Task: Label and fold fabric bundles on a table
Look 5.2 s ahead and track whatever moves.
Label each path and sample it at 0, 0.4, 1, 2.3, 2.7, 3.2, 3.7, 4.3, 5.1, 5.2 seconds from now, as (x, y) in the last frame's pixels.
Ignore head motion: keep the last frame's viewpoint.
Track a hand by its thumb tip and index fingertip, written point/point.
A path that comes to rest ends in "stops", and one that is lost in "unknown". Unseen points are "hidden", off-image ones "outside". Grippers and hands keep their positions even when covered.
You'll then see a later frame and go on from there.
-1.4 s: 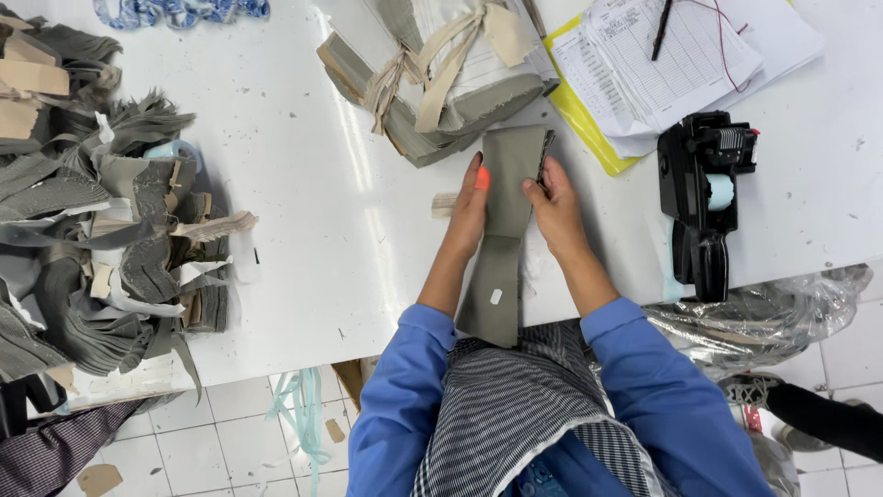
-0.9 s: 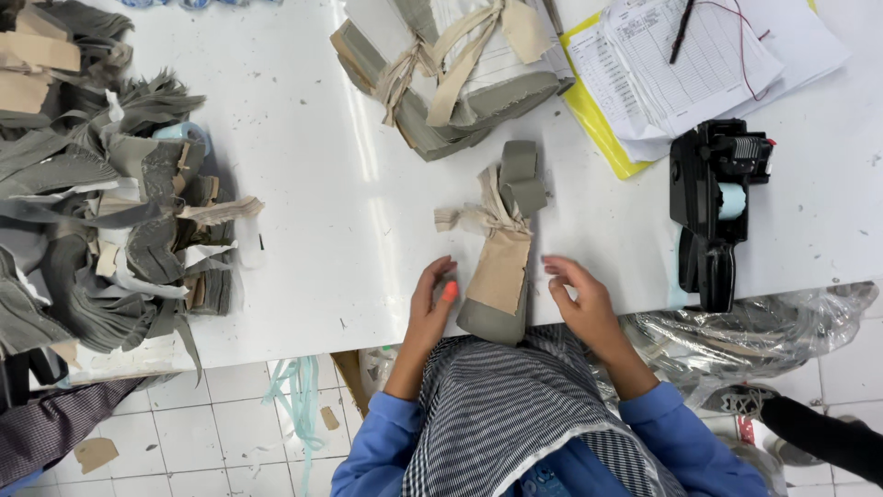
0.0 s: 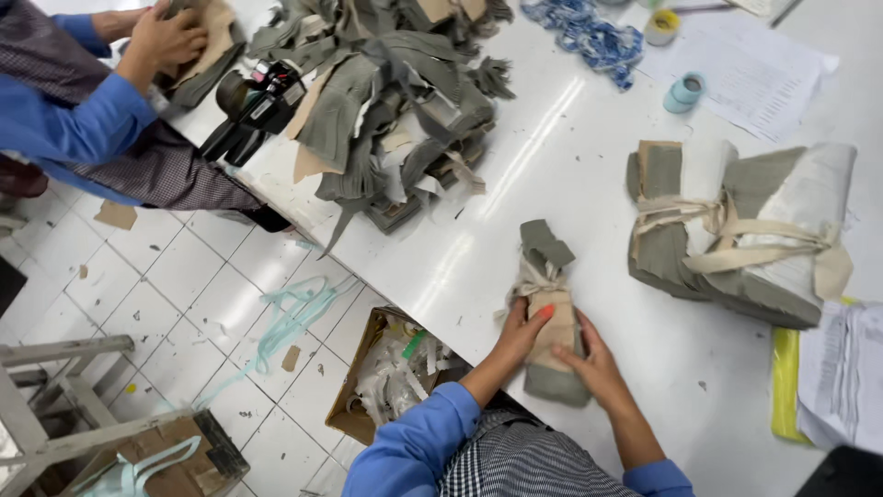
narrow grey fabric bundle with beige tie: (550, 315) (608, 199) (614, 197) (618, 207) stops
grey fabric bundle with dark grey tie: (425, 104) (425, 104) (403, 71) (406, 84) (395, 108) (487, 316) (492, 246) (528, 218) (661, 388) (664, 389)
left hand: (549, 306)/(542, 294) (428, 180)/(401, 153) (389, 123)/(353, 71) (364, 99)/(351, 84) (364, 110)/(360, 89) (487, 319)/(465, 293) (423, 245)/(395, 215) (518, 248)/(505, 183) (613, 358)/(601, 349) (619, 375)/(598, 349)
right hand: (555, 347)/(575, 308) (596, 240)/(608, 201) (580, 250)/(579, 234) (513, 243)/(507, 224) (424, 212)/(410, 169) (506, 272)/(517, 259) (503, 212)/(526, 195) (520, 253)/(555, 175) (635, 450)/(633, 422) (645, 449)/(644, 424)

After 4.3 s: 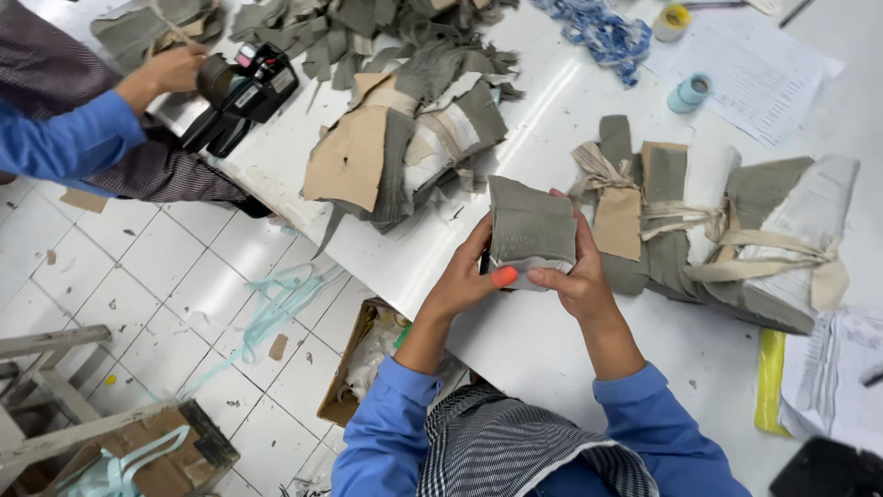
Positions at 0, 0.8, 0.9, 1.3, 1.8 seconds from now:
grey fabric bundle with dark grey tie: (531, 235) (660, 395) (663, 397) (678, 406) (688, 412)
left hand: (525, 271)/(510, 201) (613, 370)/(599, 357) (619, 387)/(596, 358) (614, 406)/(614, 402) (641, 415)/(622, 401)
right hand: (526, 276)/(560, 193) (633, 457)/(630, 429) (642, 456)/(641, 431) (587, 445)/(629, 413) (661, 447)/(656, 423)

